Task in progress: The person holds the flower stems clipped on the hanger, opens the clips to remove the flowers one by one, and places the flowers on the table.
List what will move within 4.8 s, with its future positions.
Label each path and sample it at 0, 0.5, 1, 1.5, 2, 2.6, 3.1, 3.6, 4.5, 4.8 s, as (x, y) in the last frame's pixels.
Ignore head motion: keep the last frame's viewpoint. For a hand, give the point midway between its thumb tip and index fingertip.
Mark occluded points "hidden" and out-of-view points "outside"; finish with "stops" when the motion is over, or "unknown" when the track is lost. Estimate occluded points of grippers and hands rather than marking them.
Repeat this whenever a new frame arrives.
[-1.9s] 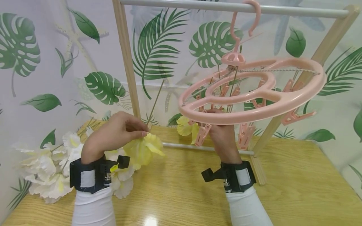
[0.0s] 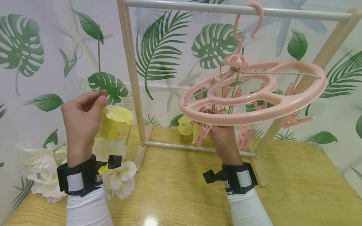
yellow artificial flower: (115, 122) (103, 126) (110, 127) (95, 129) (83, 132) (79, 142) (80, 147) (81, 149) (52, 145) (53, 146)
left hand: (117, 95) (105, 97) (105, 98) (93, 103) (85, 108) (88, 123) (93, 130) (93, 133) stops

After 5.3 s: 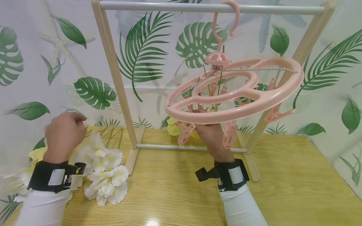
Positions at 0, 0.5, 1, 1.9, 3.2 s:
pink round clip hanger: (232, 91) (229, 92) (225, 92) (221, 92) (219, 91)
left hand: (97, 121) (139, 120) (151, 121) (172, 119) (193, 123)
right hand: (195, 115) (191, 114) (190, 115) (198, 118) (218, 119)

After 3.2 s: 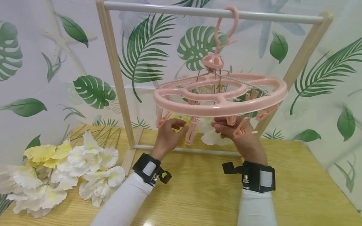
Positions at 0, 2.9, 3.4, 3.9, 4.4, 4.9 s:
white artificial flower: (212, 135) (215, 142) (214, 144) (213, 146) (212, 148) (211, 151)
left hand: (192, 125) (221, 112) (220, 115) (221, 117) (220, 119) (219, 121)

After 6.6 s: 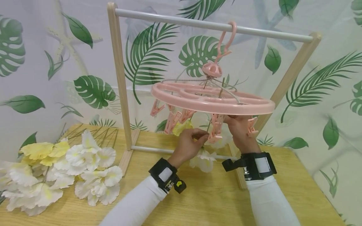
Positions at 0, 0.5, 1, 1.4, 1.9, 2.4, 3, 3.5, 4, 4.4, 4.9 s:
white artificial flower: (203, 160) (198, 161) (191, 161) (182, 162) (174, 163) (167, 165) (161, 165) (159, 164) (154, 160) (150, 157) (139, 155)
left hand: (212, 134) (208, 135) (205, 137) (200, 137) (192, 131) (186, 141) (179, 143) (178, 143) (175, 141) (171, 140) (161, 140)
right hand: (223, 105) (227, 104) (229, 103) (228, 104) (227, 103) (228, 103) (226, 104) (225, 107) (225, 113) (212, 122) (203, 129)

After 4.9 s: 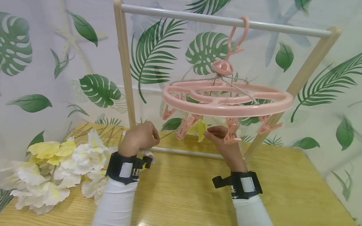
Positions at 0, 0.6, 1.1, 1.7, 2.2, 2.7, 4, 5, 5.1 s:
white artificial flower: (145, 154) (132, 153) (121, 154) (115, 154) (112, 152) (103, 153) (60, 147) (30, 127) (31, 128)
left hand: (167, 139) (150, 139) (142, 140) (136, 135) (131, 125) (129, 118) (78, 107) (88, 126) (89, 128)
right hand: (210, 129) (202, 134) (198, 138) (200, 143) (211, 138) (221, 135) (233, 132) stops

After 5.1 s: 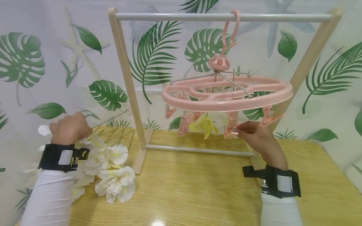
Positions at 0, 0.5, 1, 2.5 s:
white artificial flower: (46, 132) (51, 137) (55, 140) (71, 150)
left hand: (99, 130) (100, 135) (102, 138) (153, 122)

